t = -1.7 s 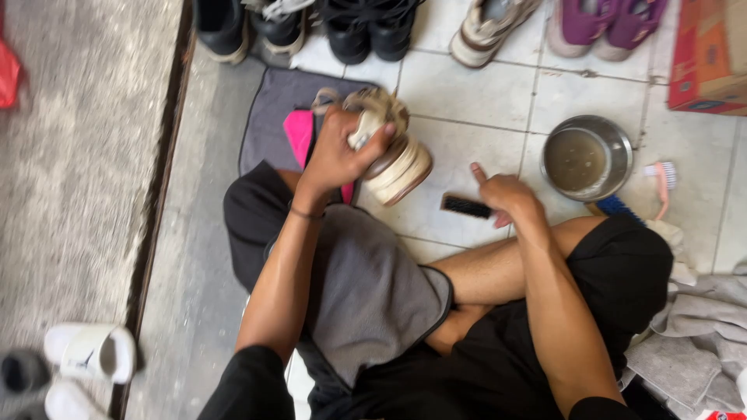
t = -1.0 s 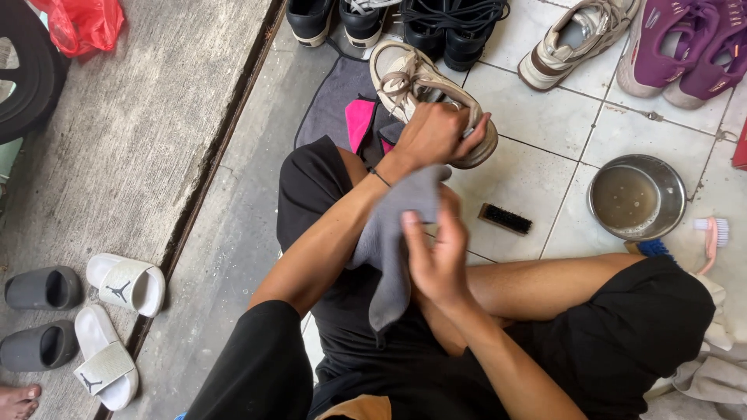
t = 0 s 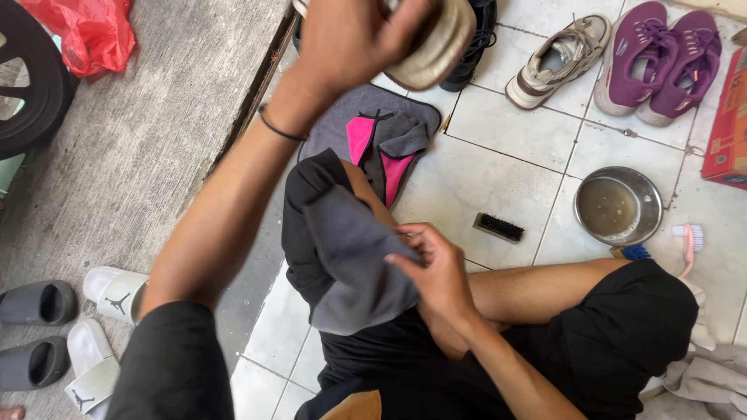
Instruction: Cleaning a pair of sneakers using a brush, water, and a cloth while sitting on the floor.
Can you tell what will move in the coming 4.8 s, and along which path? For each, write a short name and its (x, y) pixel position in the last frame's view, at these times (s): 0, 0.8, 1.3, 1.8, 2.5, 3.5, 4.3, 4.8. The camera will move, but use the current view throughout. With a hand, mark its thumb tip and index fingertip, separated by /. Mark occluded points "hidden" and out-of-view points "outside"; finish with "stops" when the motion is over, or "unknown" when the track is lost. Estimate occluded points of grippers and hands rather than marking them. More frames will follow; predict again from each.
beige and brown sneaker: (441, 84) (453, 59) (462, 65) (425, 79) (384, 76) (439, 123) (429, 161) (452, 116)
grey cloth with blue underside: (360, 259) (382, 279) (388, 276) (395, 270) stops
grey and pink cloth: (385, 146) (385, 146) (385, 146) (378, 149) (407, 149) (477, 88) (483, 103) (658, 105)
right hand: (387, 260)/(395, 233) (401, 249)/(384, 256) (342, 310)/(338, 278) (414, 130)/(424, 143) (432, 135)/(431, 135) (494, 149)/(485, 133) (475, 175)/(453, 168) outside

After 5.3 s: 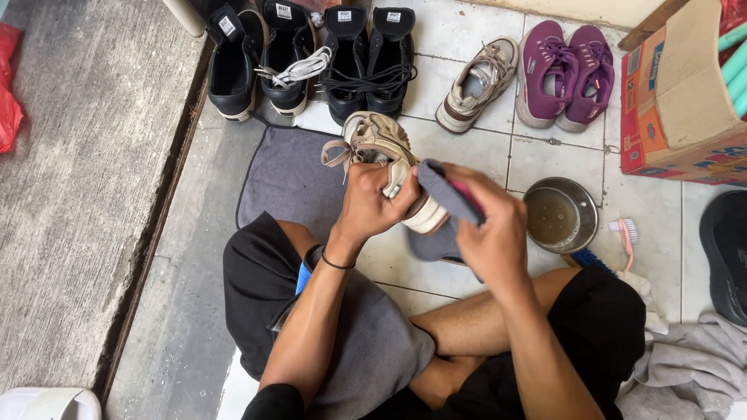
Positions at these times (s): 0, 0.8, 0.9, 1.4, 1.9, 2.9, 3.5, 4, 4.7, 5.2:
beige and brown sneaker: (390, 163) (344, 136) (352, 143) (307, 137) (274, 129) (445, 173) (416, 167) (423, 189) (423, 180) (448, 202)
wooden brush with black bristles: (419, 255) (419, 255) (419, 255) (419, 255) (419, 255) (419, 255) (466, 251) (512, 222) (561, 200) (599, 196)
grey and pink cloth: (446, 210) (407, 152) (417, 167) (415, 207) (337, 191) (322, 198) stops
left hand: (418, 166)/(390, 196) (370, 176)/(347, 207) (375, 176)/(353, 208) (263, 148)/(282, 184) (213, 125)/(250, 158) (437, 187)/(423, 162) (404, 135)/(397, 150) (419, 150)/(410, 164) (424, 178)/(407, 184) (459, 208)/(447, 201)
right hand: (455, 197)/(438, 179) (425, 187)/(394, 168) (427, 200)/(401, 183) (460, 201)/(457, 190) (349, 164)/(347, 163) (503, 190)/(486, 179) (463, 282)/(470, 241) (503, 229)/(509, 208) (531, 190)/(534, 174) (551, 189)/(559, 169)

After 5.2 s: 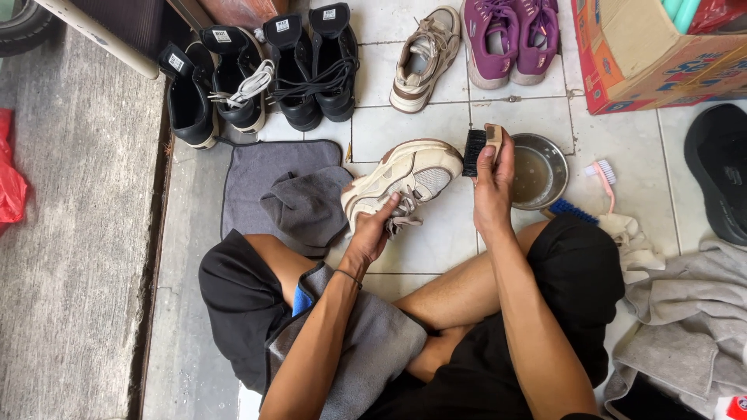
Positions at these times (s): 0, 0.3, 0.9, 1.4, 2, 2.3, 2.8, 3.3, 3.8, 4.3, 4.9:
beige and brown sneaker: (399, 184) (402, 185) (374, 197) (373, 205) (376, 203) (378, 199) (373, 207) (374, 209) (377, 209) (373, 209) (353, 212)
wooden brush with black bristles: (482, 149) (483, 148) (450, 145) (444, 157) (455, 160) (461, 160) (440, 158) (437, 163) (441, 164) (447, 163) (417, 175)
left hand: (407, 188)/(400, 184) (393, 194)/(399, 186) (398, 194)/(384, 182) (416, 208)/(411, 189) (418, 204)/(414, 186) (417, 202)/(414, 185) (420, 214)/(419, 202) (428, 206)/(426, 196) (427, 201)/(426, 198) (423, 200)/(415, 200) (411, 197)/(401, 194)
right hand: (489, 150)/(495, 129) (490, 148)/(492, 125) (450, 140)/(453, 126) (439, 149)/(445, 149) (447, 148)/(452, 145) (454, 153)/(458, 149) (435, 155)/(440, 149) (435, 157)/(439, 149) (441, 157)/(444, 150) (444, 153)/(443, 151) (426, 158)/(423, 157)

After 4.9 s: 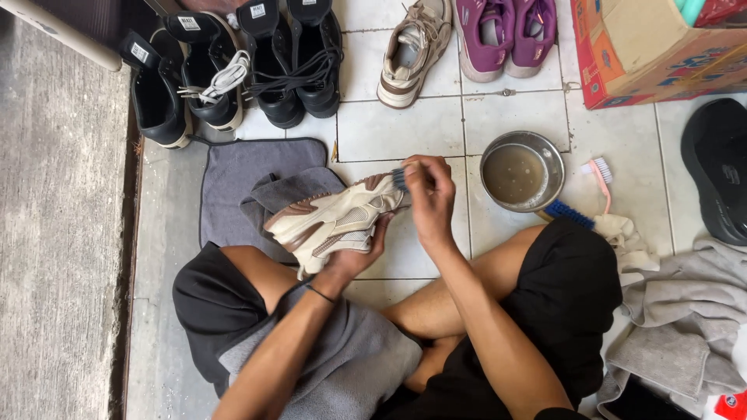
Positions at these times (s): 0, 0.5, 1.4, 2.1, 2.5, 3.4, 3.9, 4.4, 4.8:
beige and brown sneaker: (336, 219) (344, 215) (339, 200) (345, 204) (339, 205) (336, 210) (339, 204) stops
wooden brush with black bristles: (406, 177) (416, 166) (422, 161) (421, 160) (431, 177) (412, 167) (415, 162) (415, 163) (431, 171)
left hand: (400, 203)/(388, 197) (404, 205)/(394, 214) (397, 196)/(388, 207) (402, 195)/(394, 204) (395, 194)/(389, 203) (401, 203)/(393, 206) (396, 199)/(392, 212) (396, 199)/(392, 201) (396, 178)/(391, 186)
right hand: (416, 158)/(412, 157) (419, 153)/(416, 150) (422, 151)/(420, 148) (422, 151)/(421, 147) (432, 153)/(427, 152) (413, 154)/(411, 149) (418, 152)/(416, 146) (420, 151)/(420, 148) (428, 151)/(427, 153)

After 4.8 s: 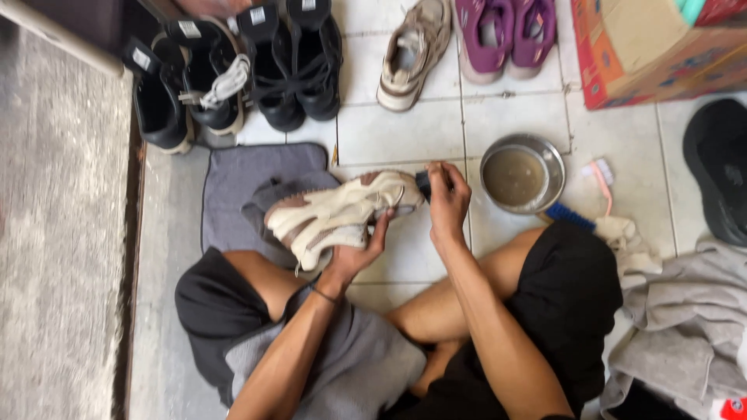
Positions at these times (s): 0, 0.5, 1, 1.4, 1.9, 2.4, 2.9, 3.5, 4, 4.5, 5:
beige and brown sneaker: (341, 213) (339, 216) (335, 208) (339, 210) (341, 213) (341, 214) (339, 210) (339, 210) (330, 201) (327, 193) (267, 179)
wooden brush with black bristles: (428, 183) (426, 191) (414, 184) (411, 177) (406, 174) (411, 178) (413, 178) (398, 179) (417, 195) (406, 216) (374, 266)
left hand: (394, 190)/(389, 198) (394, 204)/(388, 196) (390, 209)/(388, 211) (388, 200)/(384, 200) (394, 199)/(390, 207) (392, 205)/(389, 213) (393, 203)/(390, 208) (392, 202)/(387, 204) (370, 198)/(368, 186) (341, 194)/(342, 196) (272, 173)/(272, 163)
right hand: (425, 163)/(424, 165) (428, 166)/(425, 166) (429, 161)/(427, 162) (428, 161)/(425, 159) (425, 160)/(423, 158) (423, 165)/(423, 161) (423, 166)/(422, 160) (421, 166)/(421, 160) (436, 173)/(431, 172) (422, 169)/(419, 185) (391, 217)/(409, 254)

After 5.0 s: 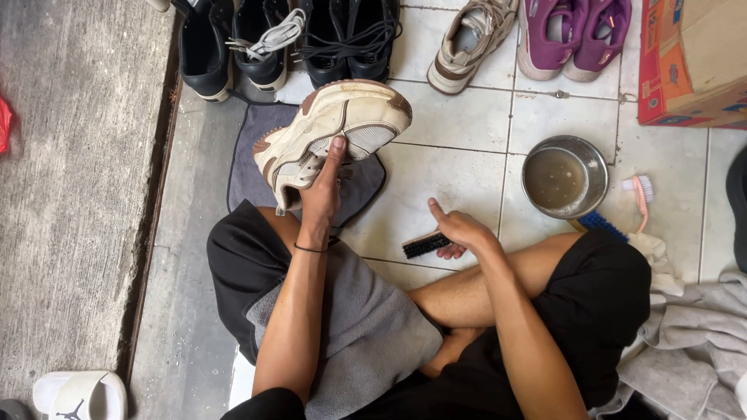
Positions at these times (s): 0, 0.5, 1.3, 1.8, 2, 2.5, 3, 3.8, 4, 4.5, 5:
beige and brown sneaker: (330, 138) (317, 132) (311, 175) (327, 158) (315, 170) (272, 141) (327, 145) (377, 162) (385, 160) stops
wooden brush with black bristles: (428, 243) (418, 246) (418, 246) (418, 246) (418, 246) (418, 246) (418, 246) (499, 187) (565, 154) (557, 168) (559, 168)
grey and pink cloth: (354, 187) (342, 186) (392, 121) (417, 133) (398, 122) (398, 102) (302, 159) stops
left hand: (338, 132)/(337, 122) (330, 135)/(331, 132) (362, 157)/(356, 142) (378, 163)/(373, 143) (364, 166)/(360, 147) (261, 139)/(269, 147) (292, 147)/(320, 132) (345, 150)/(369, 145) (354, 149)/(378, 147) (358, 147)/(380, 147) (361, 147)/(382, 148)
right hand: (429, 199)/(438, 238) (358, 172)/(380, 155) (378, 133)/(365, 106) (423, 129)/(412, 102) (371, 141)/(352, 115) (441, 78)/(392, 73) (405, 212)/(401, 189) (499, 191)/(506, 169) (554, 160)/(567, 140) (544, 178)/(552, 160) (546, 179)/(557, 161)

